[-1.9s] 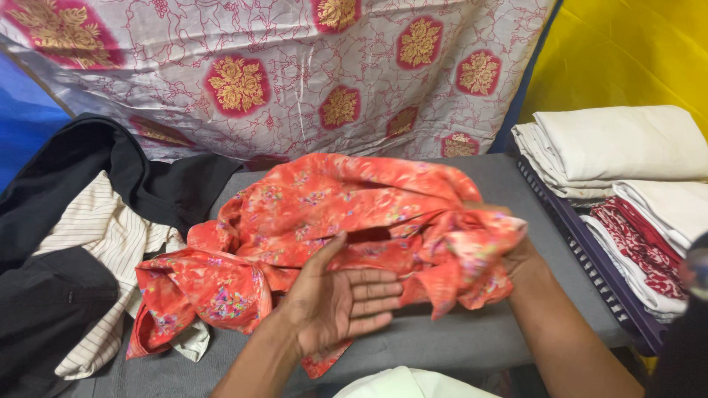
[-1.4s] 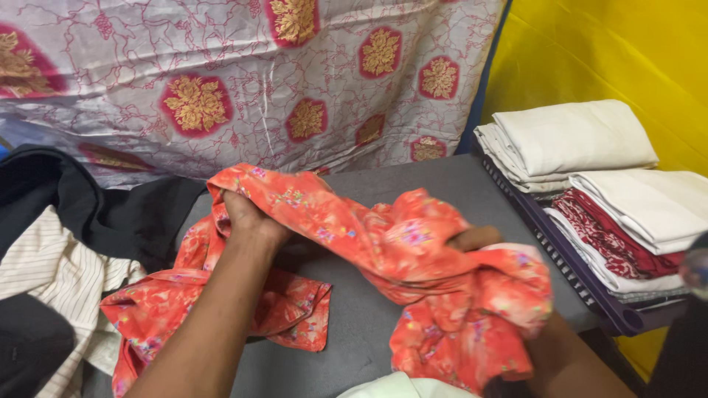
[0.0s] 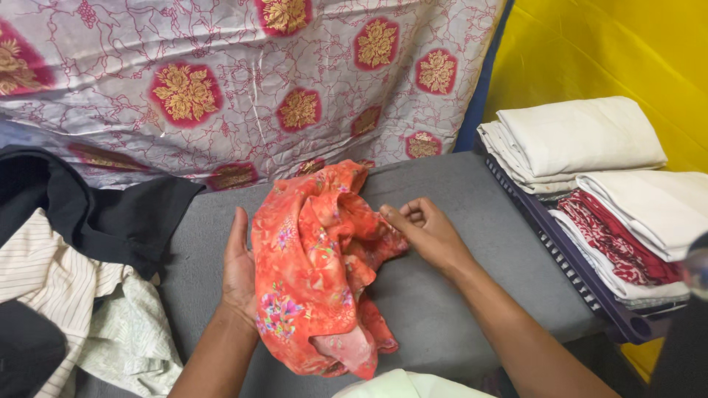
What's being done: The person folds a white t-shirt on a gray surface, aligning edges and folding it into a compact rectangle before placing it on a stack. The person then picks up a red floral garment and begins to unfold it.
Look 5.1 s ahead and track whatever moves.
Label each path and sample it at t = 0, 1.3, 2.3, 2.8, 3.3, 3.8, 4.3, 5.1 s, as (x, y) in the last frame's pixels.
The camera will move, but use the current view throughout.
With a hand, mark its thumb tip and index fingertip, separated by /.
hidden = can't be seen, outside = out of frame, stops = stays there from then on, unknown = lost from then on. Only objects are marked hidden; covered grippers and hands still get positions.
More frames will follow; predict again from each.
red floral garment: (315, 260) (334, 287) (335, 231) (346, 255) (349, 259) (349, 261) (340, 242) (343, 260)
left hand: (241, 210)/(304, 203) (225, 240)/(271, 258) (169, 166)/(209, 153) (224, 163)/(238, 160) (225, 180)/(231, 181) (229, 181)/(247, 186) (198, 191)/(208, 177) (242, 220)/(253, 225)
right hand: (382, 207)/(395, 212) (386, 239)/(394, 243) (424, 154)/(407, 155) (409, 172)/(399, 168) (417, 169)/(410, 172) (432, 170)/(429, 167) (441, 155)/(429, 149) (408, 193)/(413, 201)

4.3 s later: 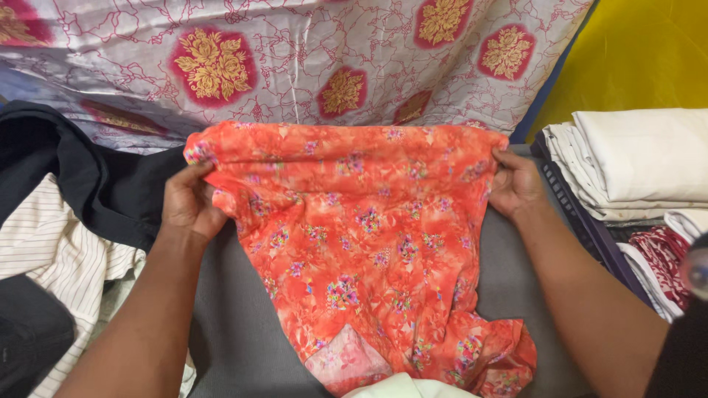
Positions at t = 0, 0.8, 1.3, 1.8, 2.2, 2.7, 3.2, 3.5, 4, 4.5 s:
red floral garment: (365, 243) (368, 266) (370, 276) (358, 269) (374, 315) (366, 307) (362, 313) (361, 308) (365, 314) (369, 312)
left hand: (212, 171)/(224, 155) (260, 212)/(271, 215) (224, 248)/(241, 260) (172, 258)/(207, 245) (225, 366)/(255, 324) outside outside outside (489, 360)/(475, 296) outside/(539, 324)
right hand: (492, 156)/(477, 146) (449, 197)/(451, 204) (478, 225)/(454, 231) (515, 240)/(485, 232) (501, 313)/(466, 297) (545, 322)/(523, 319) (547, 336)/(525, 344) (542, 339)/(524, 348) (552, 332)/(527, 340) (575, 368)/(560, 378)

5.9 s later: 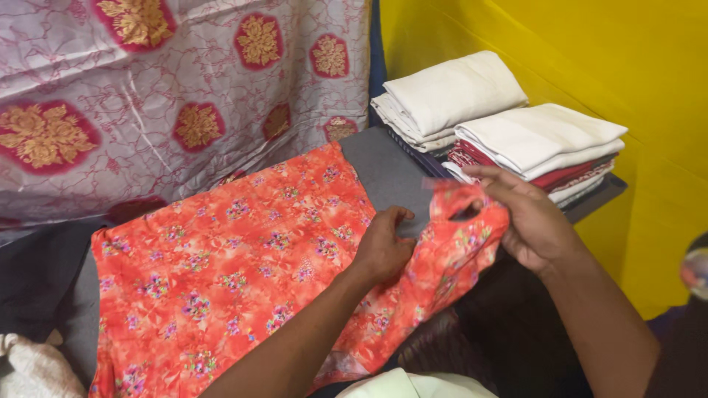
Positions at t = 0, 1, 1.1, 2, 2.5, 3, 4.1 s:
red floral garment: (249, 274) (232, 278) (236, 285) (248, 307) (252, 307) (256, 321) (272, 298)
left hand: (413, 237)/(407, 213) (324, 262)/(331, 257) (326, 261)/(336, 260) (363, 277)/(360, 276) (406, 321)/(378, 295) (419, 325)/(389, 307) (367, 299)/(370, 296)
right hand: (490, 186)/(471, 176) (389, 256)/(379, 234) (392, 273)/(379, 250) (409, 365)/(417, 361) (405, 325)/(412, 325) (410, 322)/(412, 338) (403, 268)/(412, 274)

